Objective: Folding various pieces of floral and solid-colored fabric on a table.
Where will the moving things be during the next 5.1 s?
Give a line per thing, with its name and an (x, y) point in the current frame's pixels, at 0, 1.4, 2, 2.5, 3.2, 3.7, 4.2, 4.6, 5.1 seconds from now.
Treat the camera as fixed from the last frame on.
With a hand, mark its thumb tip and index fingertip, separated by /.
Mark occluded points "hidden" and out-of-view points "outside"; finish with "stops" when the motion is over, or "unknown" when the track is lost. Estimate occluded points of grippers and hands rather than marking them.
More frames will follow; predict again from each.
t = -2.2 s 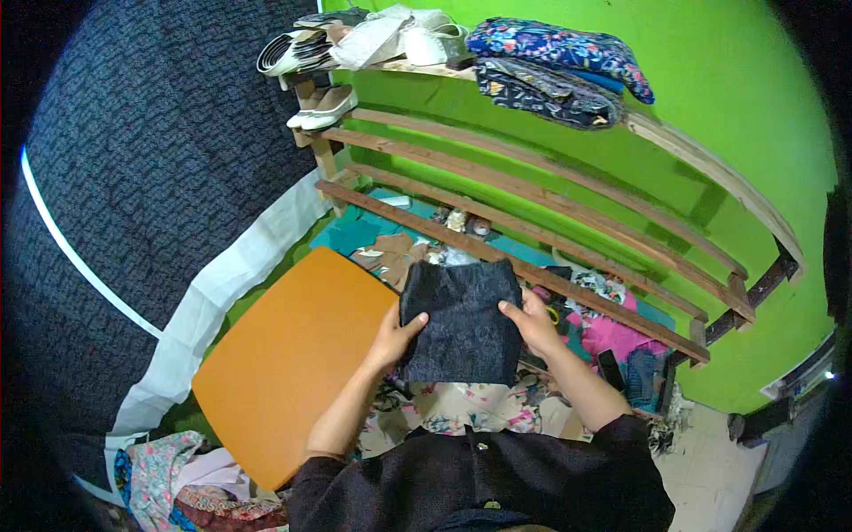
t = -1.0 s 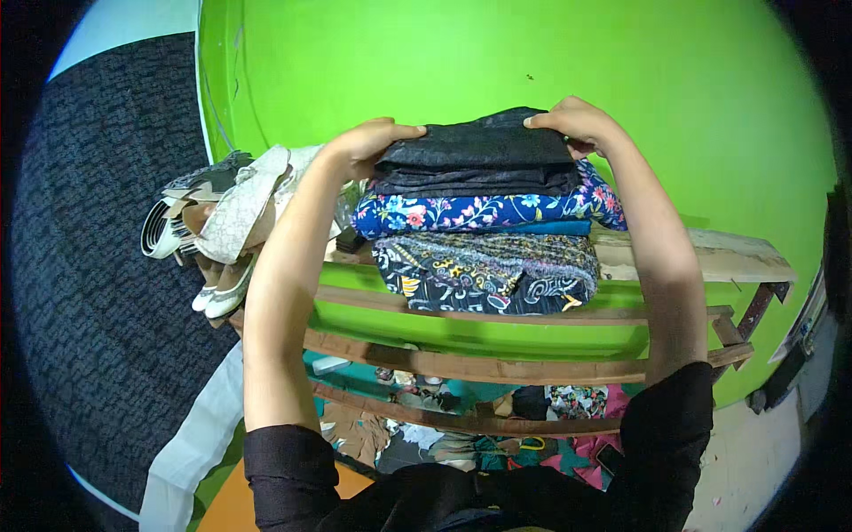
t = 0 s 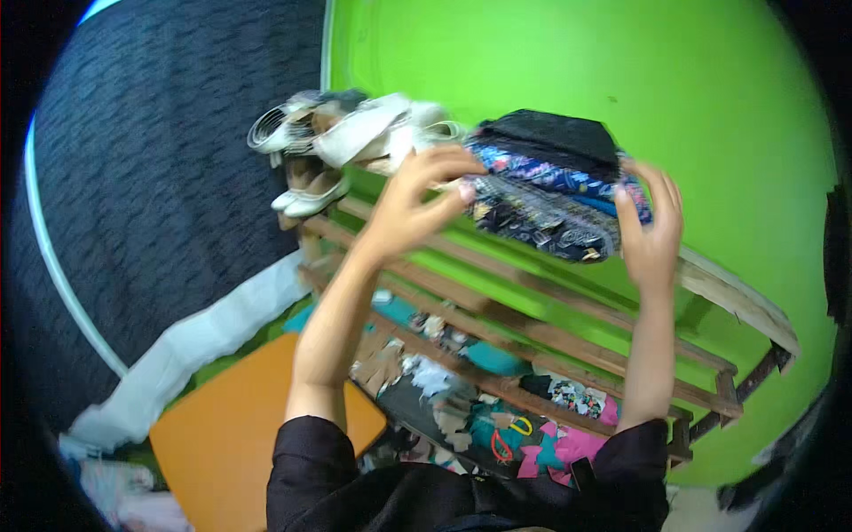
light fabric with pink floral print: (113, 481) (113, 481) hidden hidden hidden hidden hidden hidden outside
pale pink cloth: (149, 512) (149, 512) (149, 512) (149, 512) (149, 512) (149, 512) outside outside outside
right hand: (618, 193)/(626, 174) outside outside outside outside outside unknown

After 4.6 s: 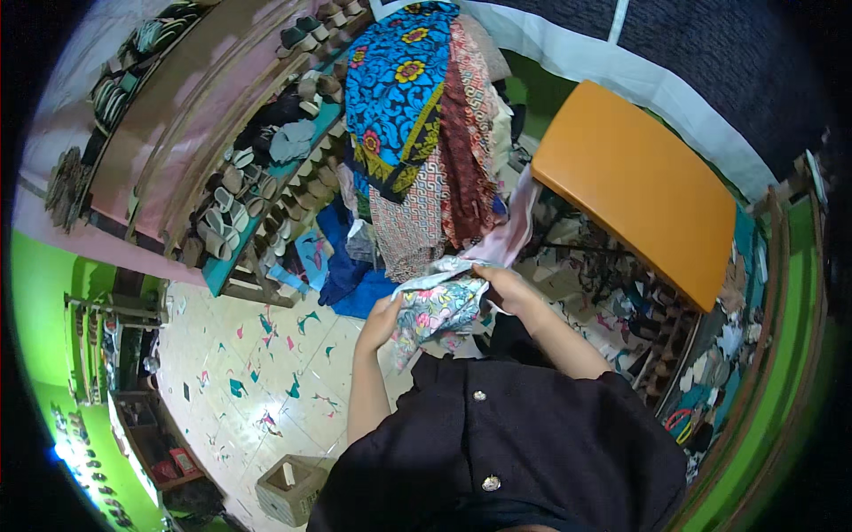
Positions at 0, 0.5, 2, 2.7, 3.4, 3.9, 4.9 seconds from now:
light fabric with pink floral print: (437, 306) (499, 312) (554, 281) (613, 292) (699, 200) (686, 208) (649, 248)
pale pink cloth: (506, 233) (499, 278) stops
left hand: (403, 296)/(412, 300) (404, 260)/(417, 265) (447, 192)/(450, 199) (550, 163)/(554, 170) (634, 72)/(639, 74) (617, 61)/(617, 73) (591, 74)/(572, 87)
right hand: (473, 267)/(463, 276) (581, 305)/(574, 303) (695, 291)/(695, 281) (712, 331)/(731, 302) (781, 258)/(791, 246) (787, 247)/(791, 237) (781, 294)/(784, 284)

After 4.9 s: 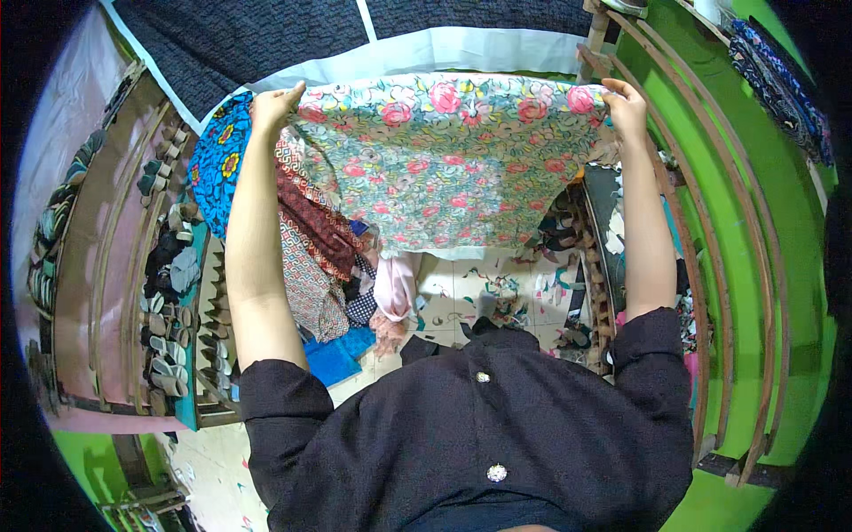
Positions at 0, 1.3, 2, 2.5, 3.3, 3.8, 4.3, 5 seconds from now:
light fabric with pink floral print: (446, 162) (453, 171) (451, 180) (463, 87) (465, 116) (460, 125) (456, 132) (451, 129)
left hand: (304, 83)/(298, 102) (305, 116)/(307, 115) (307, 146)/(308, 145) (323, 69)/(320, 78) (392, 81)/(379, 78) (459, 168)/(449, 153) (455, 142)/(446, 129) (383, 201)/(372, 203)
right hand: (603, 91)/(601, 81) (607, 136)/(615, 128) (607, 143)/(613, 145) (583, 60)/(586, 62) (520, 74)/(524, 62) (493, 156)/(499, 141) (491, 139)/(497, 123) (451, 171)/(451, 151)

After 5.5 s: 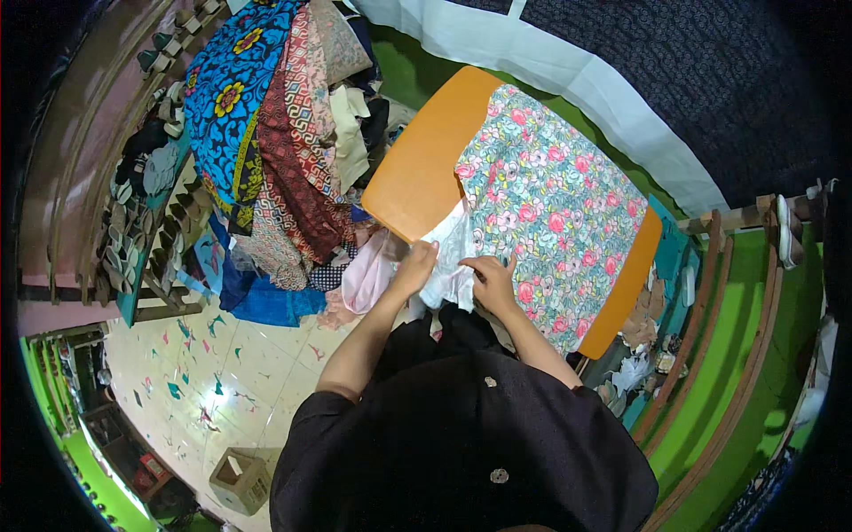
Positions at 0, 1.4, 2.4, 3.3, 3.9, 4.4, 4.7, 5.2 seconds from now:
light fabric with pink floral print: (549, 219) (537, 216) (539, 217) (530, 224) (512, 216) (525, 209) stops
left hand: (443, 254)/(435, 250) (383, 151)/(368, 129) (431, 229)/(439, 215) (366, 249)/(369, 228) (331, 231)/(339, 217) (410, 262)/(422, 255) (408, 273)/(411, 265) (352, 232)/(366, 221)
right hand: (472, 274)/(466, 266) (473, 273)/(479, 245) (550, 279)/(567, 266) (439, 201)/(436, 198) (389, 222)/(379, 179) (470, 252)/(482, 226) stops

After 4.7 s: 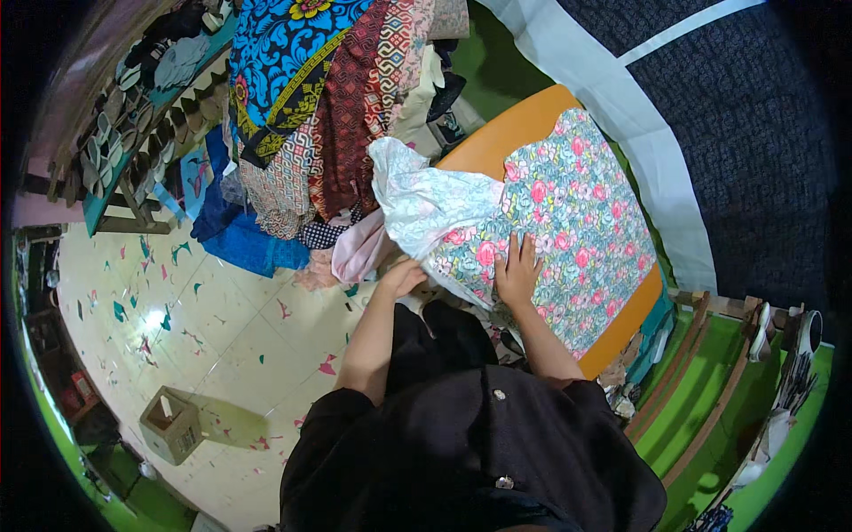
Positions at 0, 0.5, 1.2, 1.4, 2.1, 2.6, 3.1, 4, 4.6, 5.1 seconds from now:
light fabric with pink floral print: (559, 233) (565, 238) (564, 242) (579, 251) (562, 243) (559, 246) (566, 247) (554, 262) (562, 265) (561, 262)
left hand: (423, 260)/(428, 252) (383, 199)/(399, 192) (342, 150)/(356, 141) (428, 274)/(452, 262) (489, 322)/(506, 307) (505, 339)/(524, 326) (444, 243)/(423, 218) (434, 234)/(438, 233) (439, 241)/(457, 228) (443, 228)/(453, 216)
right hand: (500, 259)/(518, 237) (498, 260)/(516, 238) (494, 257)/(511, 235) (519, 232)/(501, 224) (528, 238)/(538, 212) (545, 249)/(555, 231) (516, 303)/(531, 284) (516, 377)/(544, 364) (536, 367)/(542, 365) (544, 358)/(540, 355)

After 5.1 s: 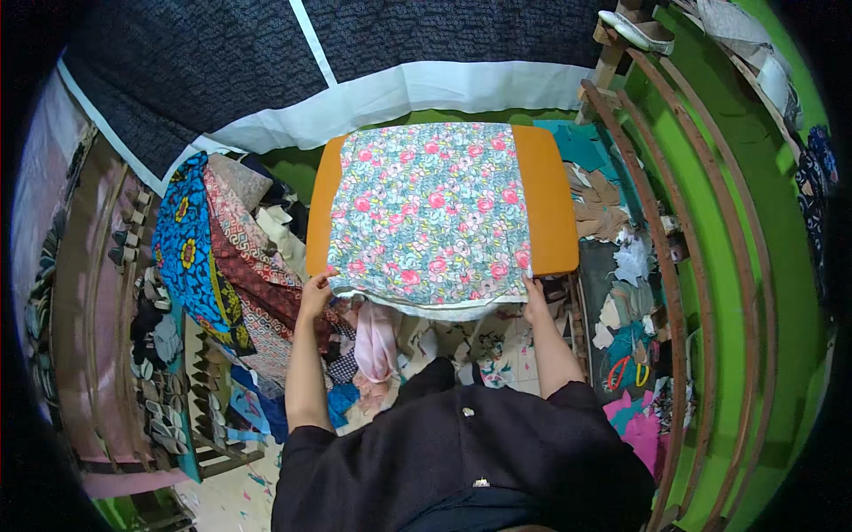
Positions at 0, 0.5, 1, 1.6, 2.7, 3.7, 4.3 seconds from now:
light fabric with pink floral print: (429, 217) (424, 222) (421, 198) (413, 158) (401, 145) (405, 143) (395, 133)
left hand: (333, 286)/(334, 275) (325, 301)/(323, 290) (297, 287)/(296, 277) (293, 223)/(291, 220) (330, 139)/(330, 141) (351, 130)/(346, 124) (330, 112)/(326, 109)
right hand: (523, 277)/(530, 278) (535, 292)/(533, 287) (563, 268)/(555, 246) (549, 182)/(542, 171) (479, 105)/(485, 107) (466, 103)/(472, 85) (468, 99)/(465, 96)

